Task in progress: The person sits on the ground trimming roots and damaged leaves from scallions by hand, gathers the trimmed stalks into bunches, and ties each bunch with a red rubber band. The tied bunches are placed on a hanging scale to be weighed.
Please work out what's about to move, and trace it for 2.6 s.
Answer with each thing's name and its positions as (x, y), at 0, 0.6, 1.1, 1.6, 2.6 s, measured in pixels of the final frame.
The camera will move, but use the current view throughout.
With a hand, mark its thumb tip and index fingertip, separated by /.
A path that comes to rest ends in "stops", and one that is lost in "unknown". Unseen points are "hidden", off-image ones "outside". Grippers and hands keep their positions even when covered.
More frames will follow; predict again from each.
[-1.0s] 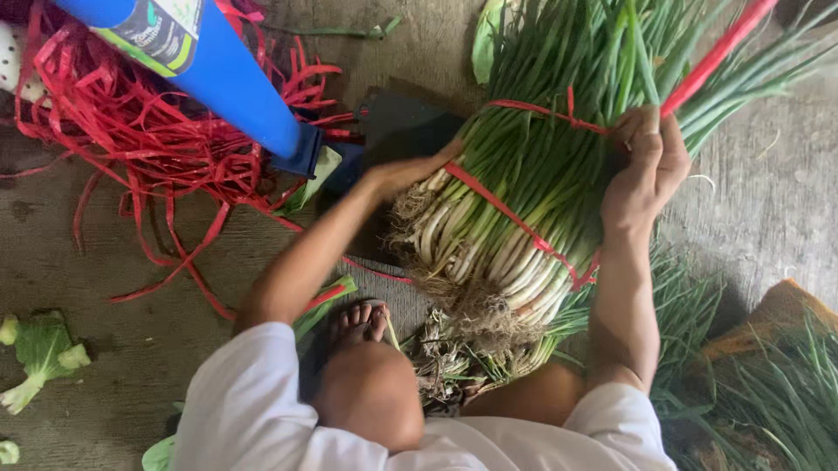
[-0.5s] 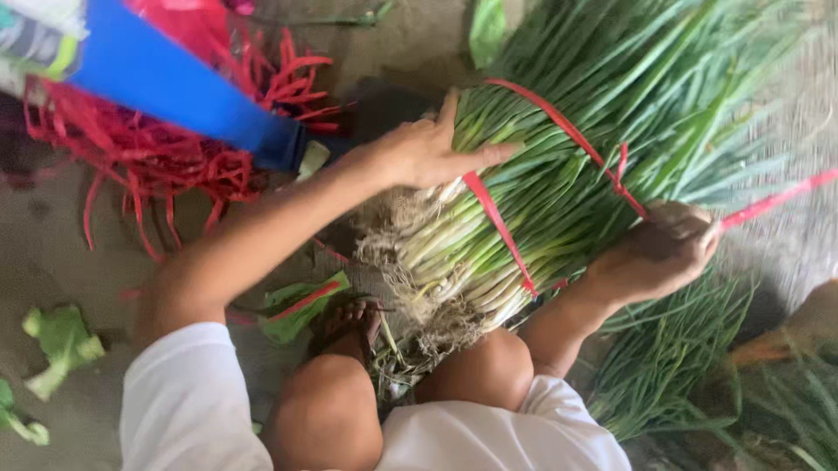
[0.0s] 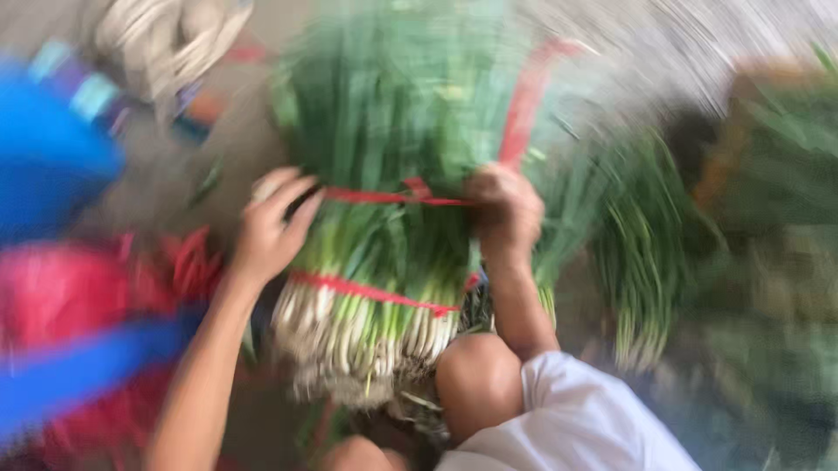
large scallion bundle tied with red straps: (386, 222) (402, 232) (379, 228) (409, 221) (402, 210)
left hand: (313, 205)/(309, 189) (273, 211)/(272, 206) (278, 183)/(285, 179) (304, 232)/(278, 173) (491, 235)/(441, 178)
right hand: (481, 183)/(477, 184) (494, 201)/(478, 214) (501, 196)/(483, 211) (498, 196)/(482, 214) (522, 167)/(503, 177)

